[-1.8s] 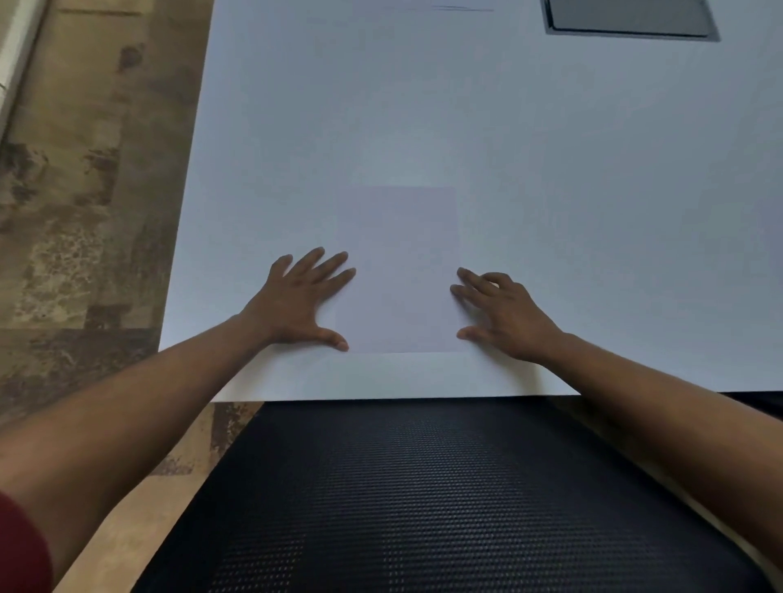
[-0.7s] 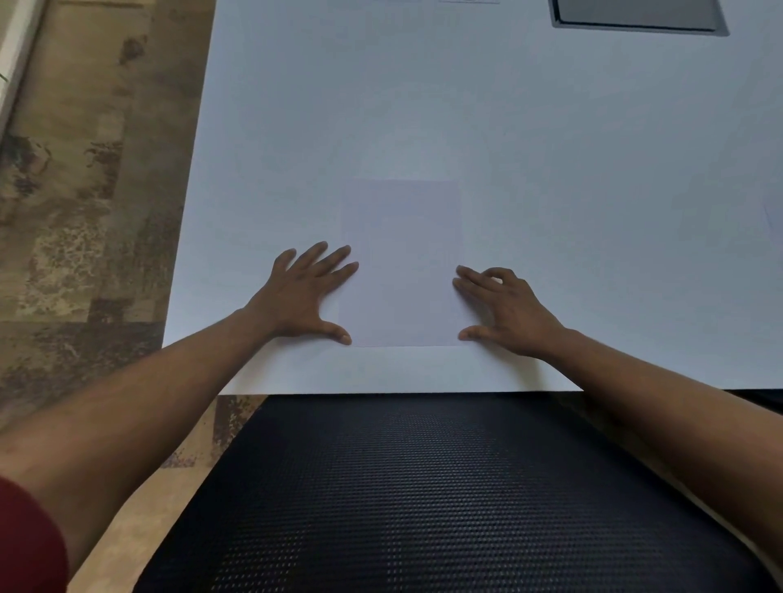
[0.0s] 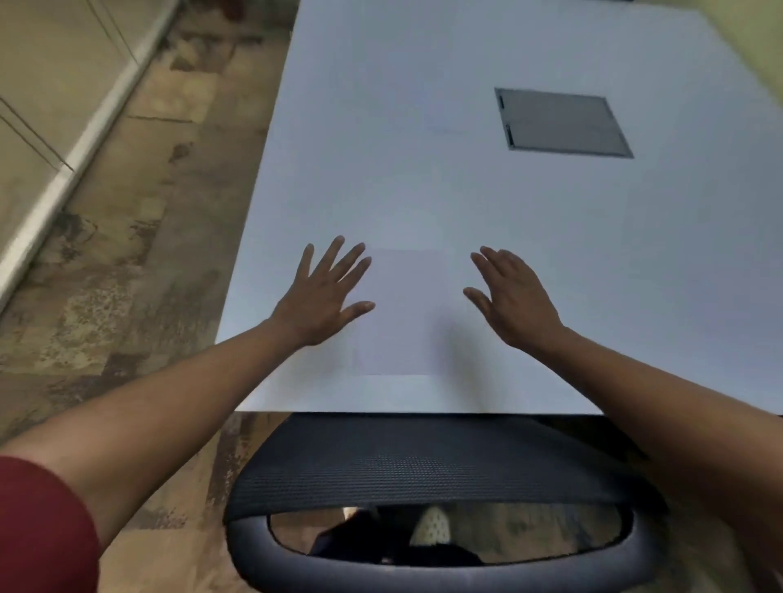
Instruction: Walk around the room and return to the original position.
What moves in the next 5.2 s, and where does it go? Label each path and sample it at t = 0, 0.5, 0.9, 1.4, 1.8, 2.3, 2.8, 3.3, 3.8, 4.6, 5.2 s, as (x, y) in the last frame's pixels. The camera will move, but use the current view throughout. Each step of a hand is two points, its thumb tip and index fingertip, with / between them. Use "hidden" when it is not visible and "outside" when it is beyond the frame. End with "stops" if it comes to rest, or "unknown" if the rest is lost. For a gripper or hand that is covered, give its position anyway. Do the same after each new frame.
left hand: (372, 302)/(365, 257) (364, 265)/(323, 173) (174, 305)/(61, 173) outside outside outside outside outside outside outside (386, 41)/(421, 34)
right hand: (469, 291)/(479, 257) (488, 240)/(506, 182) (286, 272)/(319, 161) outside outside outside outside outside outside outside (391, 62)/(420, 75)

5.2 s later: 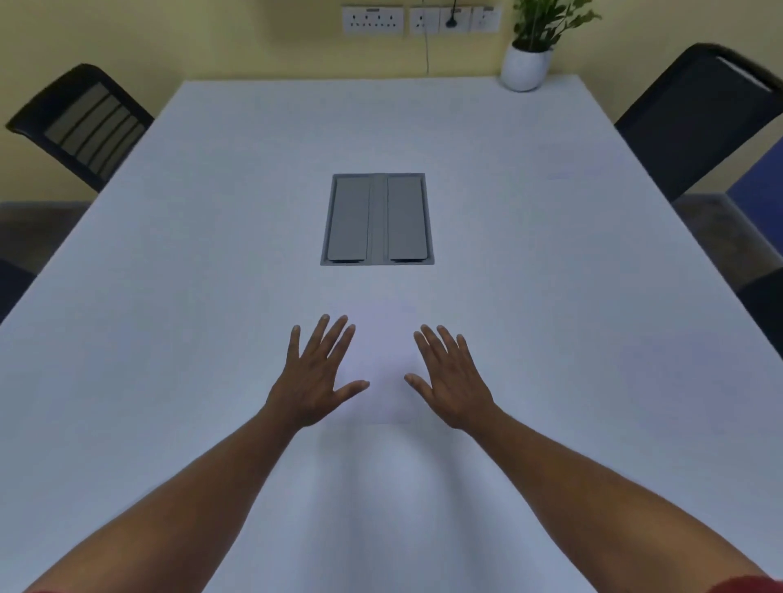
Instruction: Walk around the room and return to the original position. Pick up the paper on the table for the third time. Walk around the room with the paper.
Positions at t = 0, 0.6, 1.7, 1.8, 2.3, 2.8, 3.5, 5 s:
white paper sheet: (379, 364) (379, 364) (373, 355) (373, 357) (375, 352) (345, 346) outside outside
left hand: (365, 379)/(349, 326) (362, 384)/(354, 335) (363, 389)/(354, 346) (363, 390)/(354, 345) (332, 338)/(312, 331) (302, 299)/(304, 302) outside unknown
right hand: (410, 373)/(420, 336) (400, 345)/(407, 330) (393, 337)/(412, 315) (395, 351)/(418, 333) (403, 363)/(410, 355) (389, 358)/(395, 343) outside outside

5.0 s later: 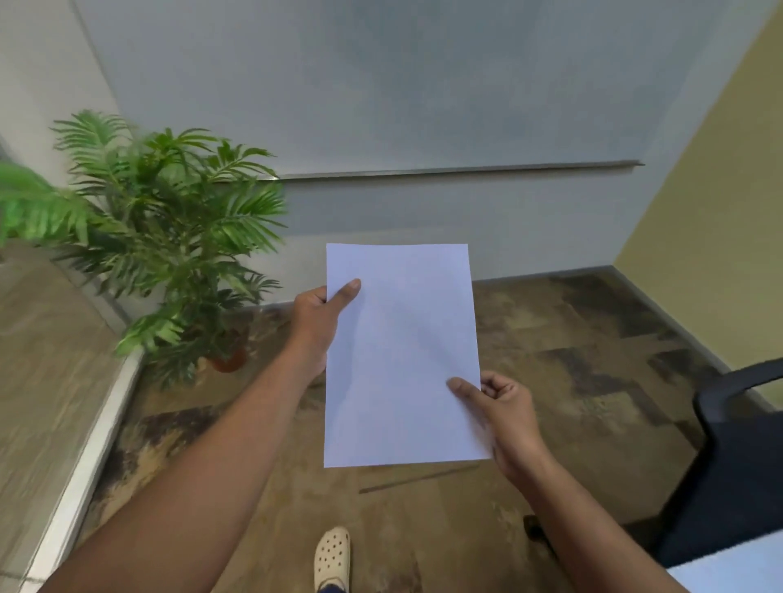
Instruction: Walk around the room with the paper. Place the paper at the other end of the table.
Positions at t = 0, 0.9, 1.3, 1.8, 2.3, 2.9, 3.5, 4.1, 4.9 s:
white paper sheet: (403, 352) (535, 215) (621, 202) (732, 211) outside outside outside outside outside
left hand: (361, 285)/(360, 301) (529, 177)/(523, 188) (625, 167)/(617, 178) (755, 179)/(739, 193) outside outside outside outside outside
right hand: (454, 383)/(457, 384) (558, 243)/(561, 248) (638, 228)/(641, 234) (738, 232)/(740, 238) outside outside outside outside outside

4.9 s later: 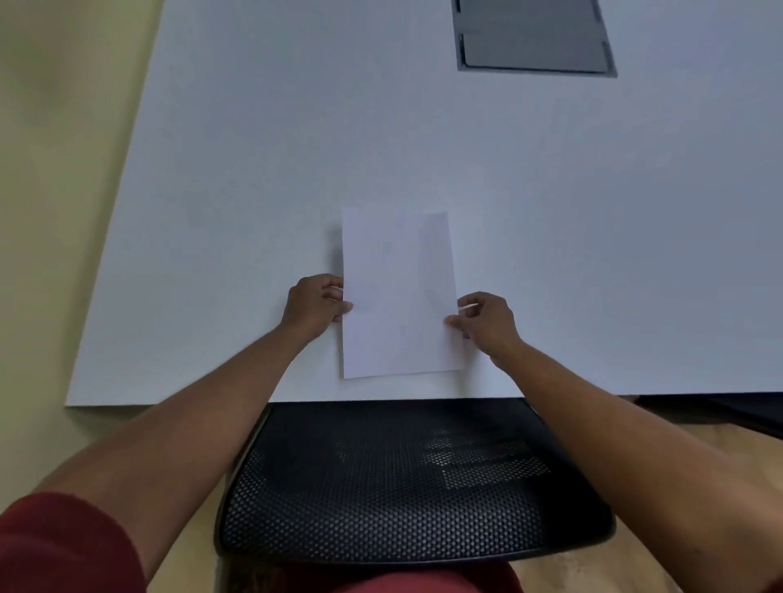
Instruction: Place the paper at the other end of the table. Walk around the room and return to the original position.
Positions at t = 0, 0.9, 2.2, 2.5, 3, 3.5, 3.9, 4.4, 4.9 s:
left hand: (346, 309)/(343, 289) (355, 331)/(344, 299) (360, 339)/(355, 287) (359, 340)/(355, 287) (361, 337)/(355, 285) (359, 331)/(350, 276) (353, 310)/(344, 271) (378, 287)/(349, 228) (562, 300)/(559, 205)
right hand: (447, 321)/(458, 308) (463, 321)/(476, 316) (447, 334)/(446, 304) (446, 335)/(447, 305) (447, 336)/(447, 304) (456, 314)/(464, 281) (478, 301)/(479, 275) (484, 261)/(483, 219) (675, 312)/(725, 244)

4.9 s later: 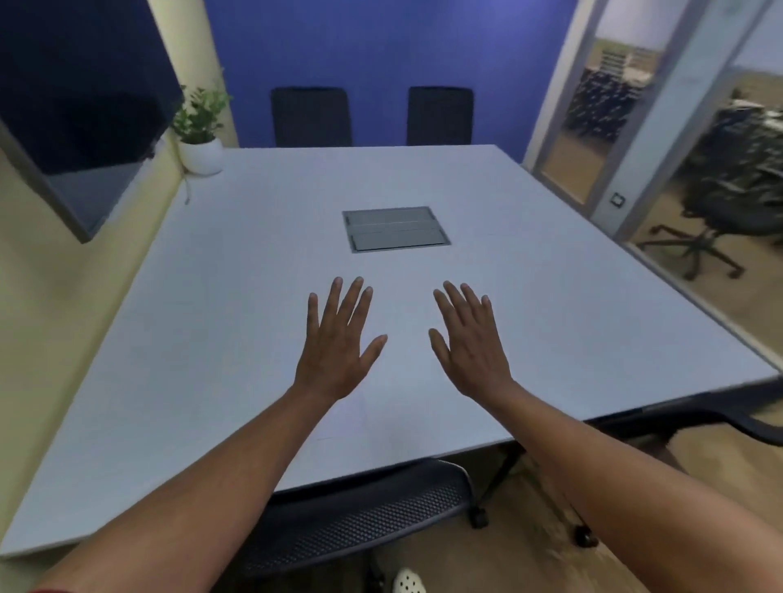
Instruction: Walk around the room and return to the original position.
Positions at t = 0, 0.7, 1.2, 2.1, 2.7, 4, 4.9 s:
left hand: (379, 333)/(363, 288) (744, 399)/(748, 325) outside outside outside (742, 165)/(723, 148) (599, 172)/(581, 169)
right hand: (435, 328)/(441, 291) outside outside outside outside (763, 153)/(757, 137) (606, 158)/(591, 147)

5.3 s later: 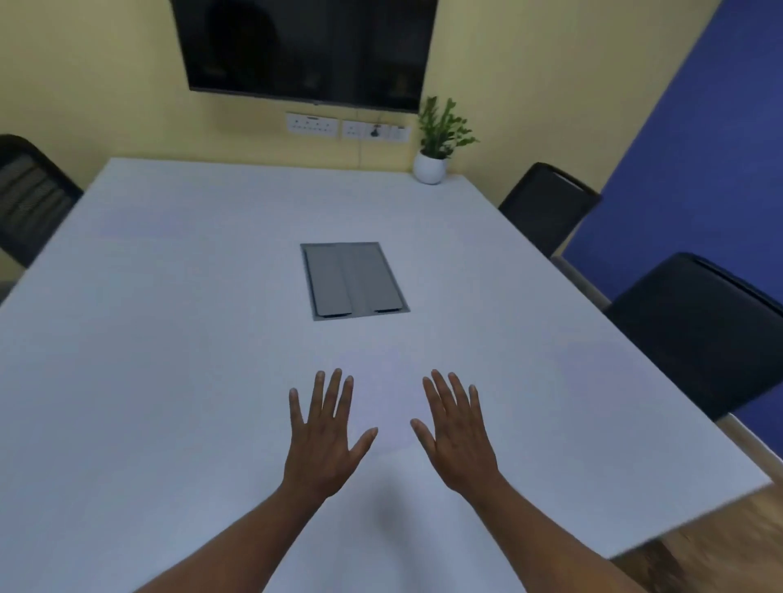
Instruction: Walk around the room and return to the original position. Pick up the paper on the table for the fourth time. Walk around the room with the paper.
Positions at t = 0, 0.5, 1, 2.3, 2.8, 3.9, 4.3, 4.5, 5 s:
white paper sheet: (382, 401) (382, 401) (382, 401) (385, 378) (350, 356) outside hidden hidden hidden
left hand: (371, 428)/(347, 381) (398, 412)/(373, 374) (392, 436)/(373, 402) (376, 383)/(338, 368) (316, 327)/(310, 330) unknown
right hand: (416, 419)/(427, 383) (417, 377)/(416, 350) (405, 356)/(402, 346) (408, 343)/(404, 335) (384, 322)/(376, 321) outside unknown

